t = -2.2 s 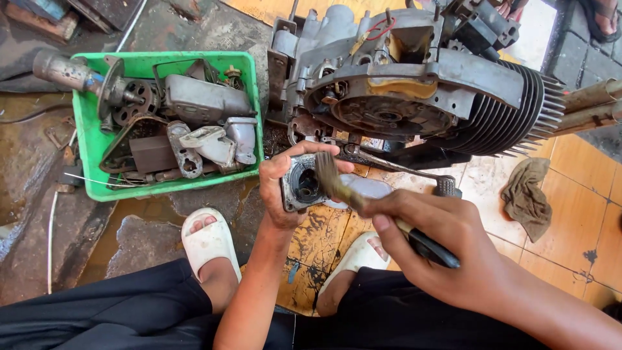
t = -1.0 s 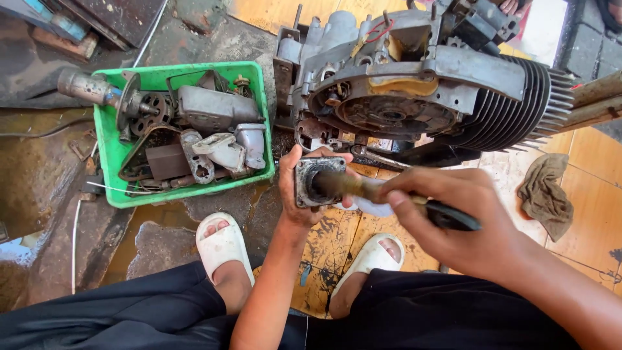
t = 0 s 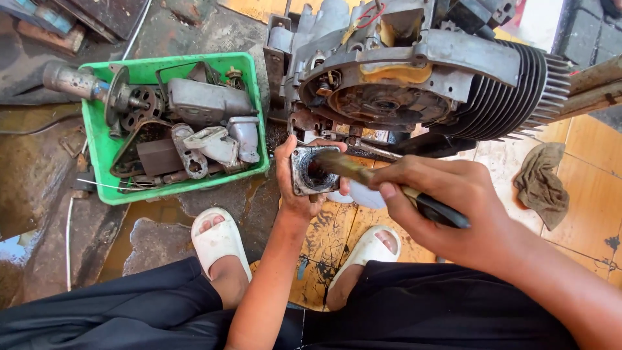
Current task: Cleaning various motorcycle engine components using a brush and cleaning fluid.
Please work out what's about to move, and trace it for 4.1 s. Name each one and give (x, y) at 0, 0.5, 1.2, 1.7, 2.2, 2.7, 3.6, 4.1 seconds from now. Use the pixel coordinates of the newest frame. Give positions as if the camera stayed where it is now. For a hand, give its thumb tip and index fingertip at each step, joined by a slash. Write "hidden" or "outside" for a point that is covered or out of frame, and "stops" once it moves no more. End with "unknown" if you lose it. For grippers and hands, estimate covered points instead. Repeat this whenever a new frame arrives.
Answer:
black-handled paintbrush: (394, 188) (386, 198) (389, 180) (374, 206) (362, 209) (376, 195) (382, 205) (437, 187)
small square-flanged metal housing: (315, 170) (317, 173) (313, 170) (308, 174) (296, 176) (295, 177) (312, 180) (301, 157)
left hand: (293, 136)/(345, 149) (295, 143)/(344, 149) (288, 144)/(327, 146) (286, 153)/(329, 148) (282, 161)/(316, 144) (280, 162)/(314, 145) (302, 164)/(335, 156) (306, 159)/(293, 129)
right hand: (381, 190)/(370, 187) (376, 198)/(370, 195) (381, 193)/(368, 180) (365, 216)/(353, 200) (350, 214)/(337, 201) (369, 204)/(354, 197) (369, 206)/(362, 203) (443, 175)/(425, 178)

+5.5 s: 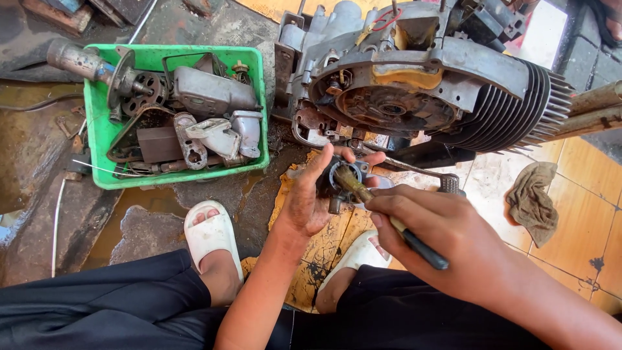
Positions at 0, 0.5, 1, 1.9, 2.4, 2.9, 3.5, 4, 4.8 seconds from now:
black-handled paintbrush: (391, 218) (407, 199) (411, 202) (410, 229) (400, 202) (413, 182) (415, 187) (405, 202) (369, 201)
small square-flanged metal housing: (342, 182) (328, 171) (327, 169) (328, 175) (333, 162) (327, 158) (335, 169) (323, 157) (302, 150)
left hand: (332, 147)/(352, 163) (331, 153)/(356, 151) (320, 155)/(348, 144) (317, 162)/(345, 141) (300, 137)/(348, 134) (294, 132)/(336, 128) (314, 134)/(358, 131) (299, 132)/(340, 126) (260, 134)/(296, 129)
right hand: (377, 223)/(369, 210) (389, 206)/(382, 201) (394, 209)/(378, 195) (396, 227)/(380, 217) (398, 216)/(382, 201) (408, 193)/(390, 184) (403, 183)/(392, 185) (395, 204)/(387, 198) (372, 214)/(361, 198)

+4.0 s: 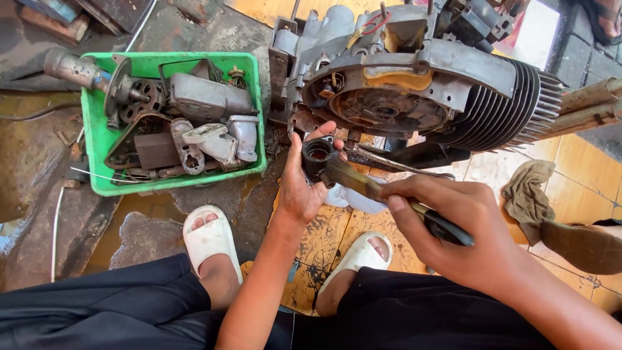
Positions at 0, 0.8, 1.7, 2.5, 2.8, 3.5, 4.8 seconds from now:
black-handled paintbrush: (398, 202) (362, 201) (370, 204) (368, 186) (355, 216) (364, 196) (350, 210)
small square-flanged metal housing: (319, 159) (297, 153) (319, 166) (316, 156) (322, 159) (314, 159) (308, 161)
left hand: (294, 135)/(335, 128) (256, 138)/(291, 132) (289, 157)/(333, 142) (300, 133)/(326, 138) (308, 140)/(336, 137) (300, 138)/(322, 141) (288, 143)/(313, 140)
right hand: (388, 204)/(380, 198) (366, 214)/(355, 199) (360, 209)/(355, 205) (363, 197)/(356, 186) (345, 219)/(342, 212) (354, 206)/(345, 193) (346, 226)/(336, 208)

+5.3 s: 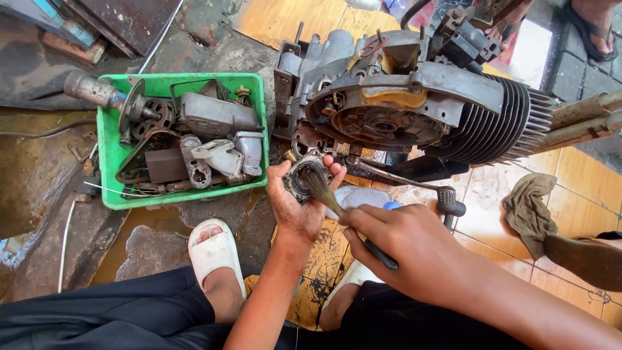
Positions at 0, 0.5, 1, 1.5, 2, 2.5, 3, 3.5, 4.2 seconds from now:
black-handled paintbrush: (350, 221) (354, 205) (366, 212) (363, 209) (360, 202) (369, 211) (372, 210) (370, 212) (368, 225)
left hand: (286, 161)/(315, 159) (287, 161)/(317, 155) (281, 159)/(311, 153) (289, 161)/(322, 156) (287, 162)/(327, 159) (300, 160)/(326, 161) (298, 164)/(325, 163) (300, 167)/(325, 165) (294, 173)/(312, 165)
right hand: (349, 235)/(342, 224) (352, 223)/(349, 211) (354, 220)/(352, 213) (356, 219)/(349, 209) (360, 210)/(348, 202) (363, 216)/(355, 208) (357, 219)/(351, 213) (355, 228)/(347, 212) (357, 238)/(347, 225)

